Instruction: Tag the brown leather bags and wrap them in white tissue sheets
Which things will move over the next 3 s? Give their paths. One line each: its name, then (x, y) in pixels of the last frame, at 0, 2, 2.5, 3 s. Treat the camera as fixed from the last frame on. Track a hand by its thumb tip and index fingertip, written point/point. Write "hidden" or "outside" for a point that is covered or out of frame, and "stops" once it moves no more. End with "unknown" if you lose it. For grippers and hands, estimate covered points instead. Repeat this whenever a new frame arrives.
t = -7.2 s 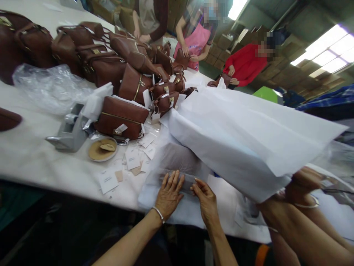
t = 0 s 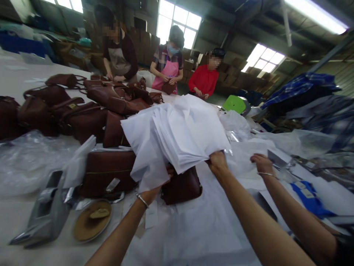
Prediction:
stack of white tissue sheets: (177, 137) (199, 123) (190, 112) (189, 116)
brown leather zip bag: (181, 185) hidden (176, 207) (169, 212)
right hand: (206, 150)/(208, 146) (257, 105)/(269, 99) (256, 106)/(270, 98) (242, 102)/(255, 92)

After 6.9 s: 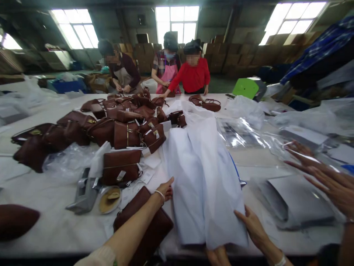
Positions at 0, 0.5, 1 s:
stack of white tissue sheets: (205, 181) (207, 177) (197, 183)
right hand: (235, 210)/(234, 204) (245, 192)/(244, 179) unknown

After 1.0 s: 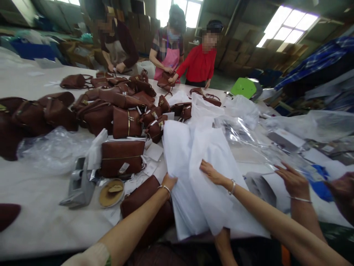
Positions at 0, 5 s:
stack of white tissue sheets: (205, 177) (191, 155)
left hand: (182, 173)/(179, 170) (186, 167)/(187, 156)

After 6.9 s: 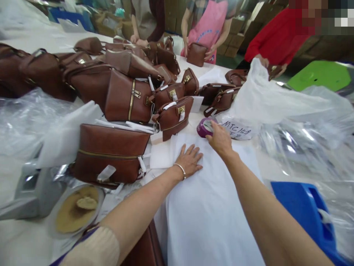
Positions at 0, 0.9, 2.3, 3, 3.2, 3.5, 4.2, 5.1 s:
brown leather zip bag: (145, 245) (145, 245) outside (219, 225) (217, 219) (214, 213) (233, 226) (259, 214)
purple tape roll: (207, 127) (217, 148) stops
small folded white tissue: (162, 154) (162, 154) (162, 154) (162, 154) (162, 154) (162, 154) outside outside
left hand: (202, 166)/(202, 155) (194, 175)/(198, 164) outside outside/(214, 263) outside outside outside outside
right hand: (208, 135)/(211, 123) (220, 185)/(232, 164) outside outside/(274, 253) outside/(264, 240) outside/(253, 226) outside (298, 259)/(281, 237)

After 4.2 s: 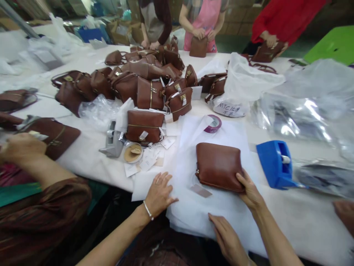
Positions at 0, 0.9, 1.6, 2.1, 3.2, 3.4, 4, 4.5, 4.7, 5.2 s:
brown leather zip bag: (219, 167) (241, 164) (216, 160) (212, 158) (223, 157) (222, 155) (217, 158) (214, 156) (216, 156) (212, 158)
small folded white tissue: (144, 186) (140, 185) (148, 167) (218, 196) (200, 149) (199, 150) hidden hidden hidden hidden
left hand: (178, 198)/(173, 193) (158, 188)/(159, 190) (137, 170)/(142, 166) (222, 182)/(212, 181) (212, 159)/(212, 158) (210, 160)/(211, 160) (192, 149)/(191, 147) (176, 142)/(171, 139) (185, 146)/(180, 143) (199, 160)/(194, 149)
right hand: (224, 203)/(223, 190) (252, 175)/(249, 170) (226, 170)/(238, 168) (253, 177)/(254, 173) (235, 167)/(236, 161) (235, 166)/(237, 159) (231, 166)/(237, 155) (230, 164)/(247, 151) (224, 150)/(235, 138) (217, 152)/(227, 139)

